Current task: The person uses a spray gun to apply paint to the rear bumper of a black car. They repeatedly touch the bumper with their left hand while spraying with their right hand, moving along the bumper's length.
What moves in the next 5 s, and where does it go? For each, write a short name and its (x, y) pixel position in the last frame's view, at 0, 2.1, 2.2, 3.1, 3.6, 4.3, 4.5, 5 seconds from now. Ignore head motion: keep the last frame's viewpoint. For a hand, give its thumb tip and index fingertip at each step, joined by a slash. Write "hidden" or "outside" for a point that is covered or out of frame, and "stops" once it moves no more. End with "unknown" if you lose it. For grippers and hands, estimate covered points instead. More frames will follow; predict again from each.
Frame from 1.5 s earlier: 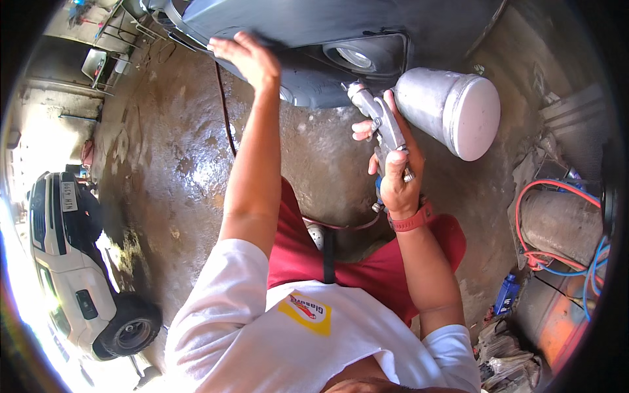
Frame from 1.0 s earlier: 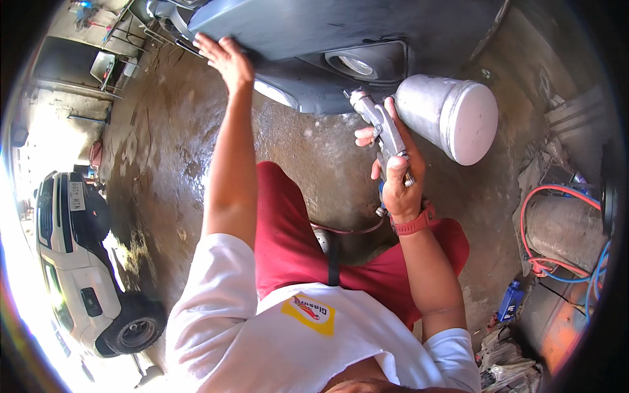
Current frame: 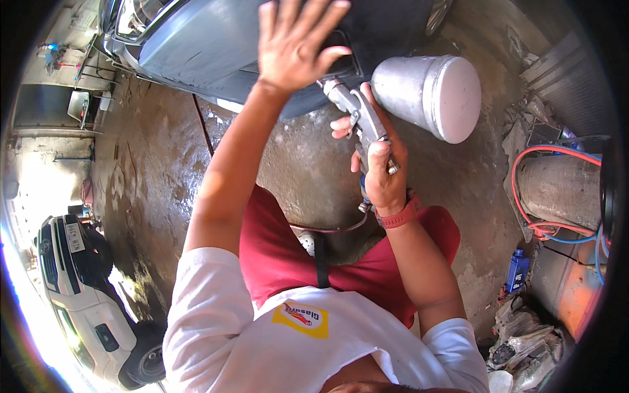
silver spray gun with paint cup: (371, 116) (312, 138) (312, 140) (324, 121) (329, 113) (364, 117) (371, 109) (388, 105)
left hand: (349, 52)/(343, 2) (154, 51)/(134, 60) (157, 55)/(137, 65) (240, 75)/(189, 72) (286, 102)/(241, 91) (348, 119)/(335, 87) (346, 113)/(319, 84) (378, 129)/(375, 91)
right hand: (385, 144)/(366, 89) (310, 164)/(302, 113) (310, 167)/(302, 116) (320, 133)/(314, 103) (329, 117)/(324, 98) (370, 110)/(352, 115) (380, 105)/(362, 107) (404, 95)/(378, 96)

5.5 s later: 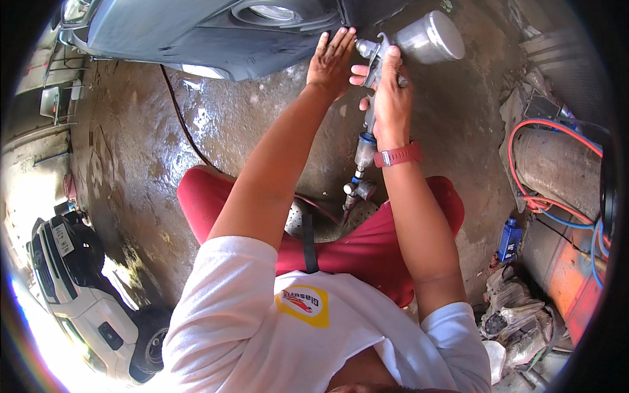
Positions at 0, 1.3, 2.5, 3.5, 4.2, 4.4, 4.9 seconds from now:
silver spray gun with paint cup: (378, 61) (359, 73) (312, 88) (314, 87) (315, 87) (317, 84) (336, 82)
left hand: (342, 75)/(352, 39) (362, 72)/(358, 39) (294, 77)/(255, 77) (310, 70)/(264, 66) (142, 39)/(121, 55) (240, 42)/(201, 61) (261, 57)/(227, 65)
right hand: (394, 48)/(367, 53) (370, 63)/(347, 67) (317, 86)/(303, 79) (315, 90)/(308, 71) (313, 90)/(309, 69) (315, 87)/(312, 70) (342, 73)/(326, 80)

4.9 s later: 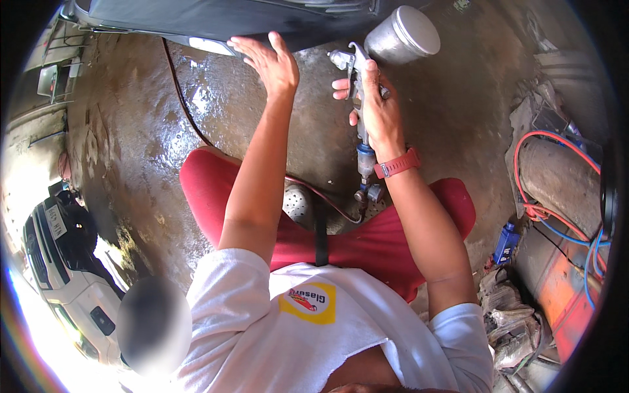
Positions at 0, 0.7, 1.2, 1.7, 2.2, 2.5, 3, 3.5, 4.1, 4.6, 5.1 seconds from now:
silver spray gun with paint cup: (360, 69) (320, 76) (326, 77) (333, 76) (386, 72) (385, 68) (419, 58) (402, 56) (394, 44) (446, 56) (466, 71)
left hand: (278, 35)/(238, 41) (246, 34)/(260, 39) (282, 55)/(271, 56) (287, 55)/(278, 51) (349, 45)/(348, 32) (315, 51)/(315, 39) (356, 32)/(360, 23) (319, 39)/(324, 32) (297, 45)/(304, 37) (373, 19)/(378, 13) (407, 19)/(421, 9)
right hand: (369, 61)/(348, 65) (317, 77)/(311, 61) (322, 77)/(320, 66) (337, 71)/(325, 78) (396, 57)/(373, 63) (397, 53)/(374, 60) (436, 48)/(410, 50) (420, 46)/(391, 48) (391, 41)/(362, 47) (469, 53)/(440, 46) (482, 72)/(458, 62)

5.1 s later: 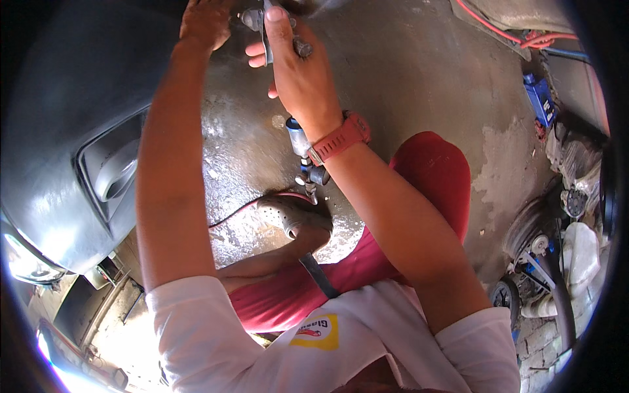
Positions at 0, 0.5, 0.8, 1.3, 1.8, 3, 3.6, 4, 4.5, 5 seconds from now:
silver spray gun with paint cup: (269, 28) (235, 71) (230, 89) (223, 109) (219, 135) (236, 144) (228, 148) (218, 162) (207, 177) (195, 187)
left hand: (227, 23)/(225, 1) (207, 78)/(215, 76) (221, 141)/(207, 136) (225, 118)/(225, 113) (210, 164)/(194, 163) (195, 144)/(217, 141) (202, 119)/(226, 108) (198, 158)/(215, 137) (188, 190)/(200, 155) (174, 197)/(184, 159)
right hand: (267, 14)/(265, 24) (222, 74)/(224, 76) (217, 95)/(221, 90) (216, 118)/(220, 124) (211, 144)/(218, 142) (227, 141)/(234, 139) (216, 149)/(224, 138) (207, 167)/(216, 153) (194, 183)/(207, 169) (187, 201)/(190, 172)

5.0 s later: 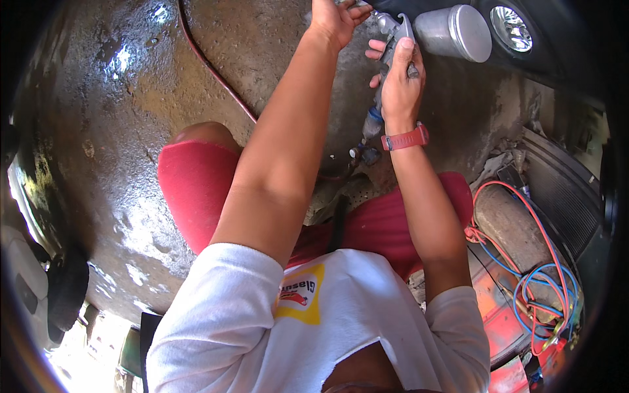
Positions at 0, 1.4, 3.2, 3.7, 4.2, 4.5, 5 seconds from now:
silver spray gun with paint cup: (399, 39) (453, 82) (461, 64) (474, 53) (464, 78) (468, 88) (452, 68)
left hand: outside outside outside outside (422, 1)/outside outside outside
right hand: (404, 37)/(400, 27) (471, 89)/(443, 65) (470, 78)/(462, 52) (481, 65)/(476, 36) (475, 87)/(458, 62) (480, 96)/(456, 73) (464, 78)/(448, 51)

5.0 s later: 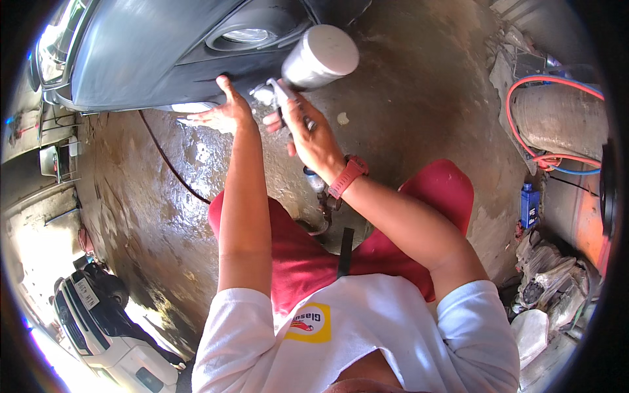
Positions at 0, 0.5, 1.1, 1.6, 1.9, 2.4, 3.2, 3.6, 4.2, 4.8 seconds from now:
silver spray gun with paint cup: (287, 96) (356, 49) (353, 28) (343, 59) (326, 66) (297, 77) (330, 87) (274, 106) (333, 25) (375, 53)
left hand: (226, 73)/(187, 120) (242, 73)/(187, 115) unknown
right hand: (287, 100)/(284, 83) (369, 40)/(344, 40) (372, 27)/(333, 19) (353, 45)/(332, 50) (331, 52)/(315, 59) (304, 70)/(287, 74) (340, 88)/(315, 89) (273, 121)/(265, 92) (341, 31)/(323, 5) (389, 47)/(359, 48)

